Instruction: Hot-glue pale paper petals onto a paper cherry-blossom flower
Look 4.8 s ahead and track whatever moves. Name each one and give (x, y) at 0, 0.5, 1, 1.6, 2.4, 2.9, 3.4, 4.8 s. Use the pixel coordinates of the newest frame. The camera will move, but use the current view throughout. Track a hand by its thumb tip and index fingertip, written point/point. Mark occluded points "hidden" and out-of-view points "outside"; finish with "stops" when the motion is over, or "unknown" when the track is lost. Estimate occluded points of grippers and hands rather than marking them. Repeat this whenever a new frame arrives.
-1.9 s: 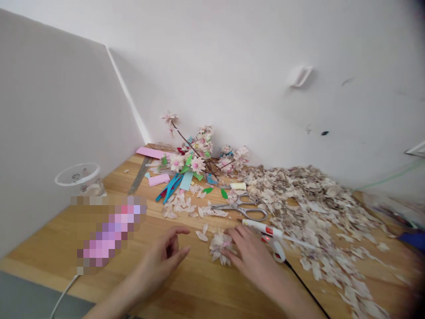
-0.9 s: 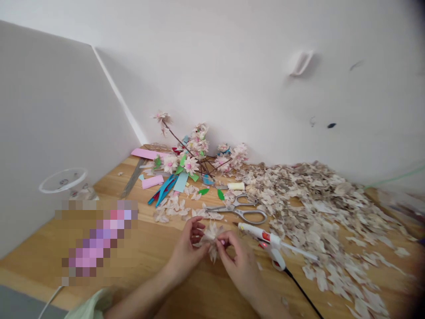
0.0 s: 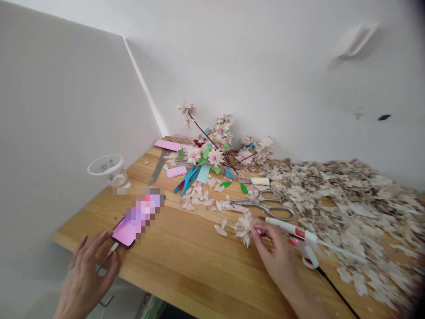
pale paper flower with pink center: (244, 228) (245, 227) (244, 225) (241, 222) (241, 225) (237, 219) (245, 224) (267, 229)
left hand: (115, 250)/(111, 234) (116, 251)/(114, 233) (125, 244)/(122, 226) (125, 240)/(123, 221) (127, 243)/(121, 222) (235, 225)/(227, 204) (245, 225)/(238, 208) (228, 200)/(242, 203)
right hand: (254, 230)/(253, 230) (253, 229)/(252, 230) (251, 226)/(252, 227) (247, 223)/(248, 224) (249, 226)/(249, 225) (246, 222)/(244, 224) (254, 225)/(251, 227) (269, 220)/(257, 227)

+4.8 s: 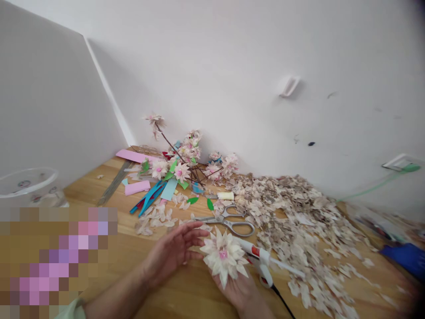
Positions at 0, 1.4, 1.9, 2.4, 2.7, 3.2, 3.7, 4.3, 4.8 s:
pale paper flower with pink center: (224, 255) (216, 257) (220, 257) (223, 258) (209, 261) (211, 258) (215, 259) stops
left hand: (186, 224)/(202, 225) (184, 227)/(208, 231) (163, 206)/(181, 207) (159, 207)/(174, 205) (161, 210)/(174, 206) (176, 253)/(192, 233) (181, 241)/(187, 226) (184, 258)/(194, 233) (185, 251)/(193, 232)
right hand: (226, 244)/(215, 253) (218, 247)/(215, 242) unknown

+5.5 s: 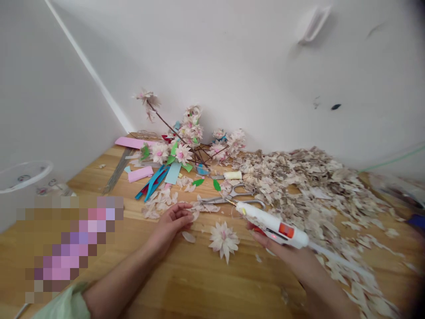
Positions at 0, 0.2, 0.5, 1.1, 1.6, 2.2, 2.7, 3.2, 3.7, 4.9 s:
white hot glue gun: (276, 228) (266, 227) (266, 225) (258, 233) (244, 244) (251, 239) (251, 240) (251, 240) (251, 239) (272, 230)
small pale paper petal: (195, 214) (197, 215) (195, 218) (193, 219) (195, 218) (200, 228) (201, 230) (202, 230) (202, 230) (206, 231)
left hand: (195, 215)/(191, 207) (197, 217)/(195, 208) (196, 217)/(195, 214) (200, 220)/(197, 211) (200, 219)/(196, 209) (195, 230)/(204, 224) (196, 231)/(205, 226) (197, 231)/(207, 227) (197, 232)/(208, 227) (209, 230)/(204, 215)
right hand: (253, 230)/(248, 225) (245, 230)/(242, 226) (246, 229)/(243, 226) (241, 234)/(241, 233) (230, 243)/(234, 245) (237, 245)/(236, 241) (238, 246)/(235, 241) (237, 246)/(235, 241) (237, 247)/(234, 246) (265, 239)/(270, 234)

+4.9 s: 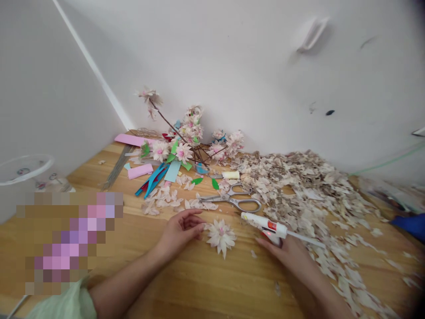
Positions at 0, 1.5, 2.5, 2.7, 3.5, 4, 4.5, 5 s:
left hand: (208, 226)/(202, 212) (208, 232)/(200, 215) (206, 234)/(202, 218) (206, 233)/(202, 215) (210, 234)/(200, 212) stops
right hand: (260, 237)/(265, 232) (224, 240)/(217, 247) (224, 241)/(219, 250) stops

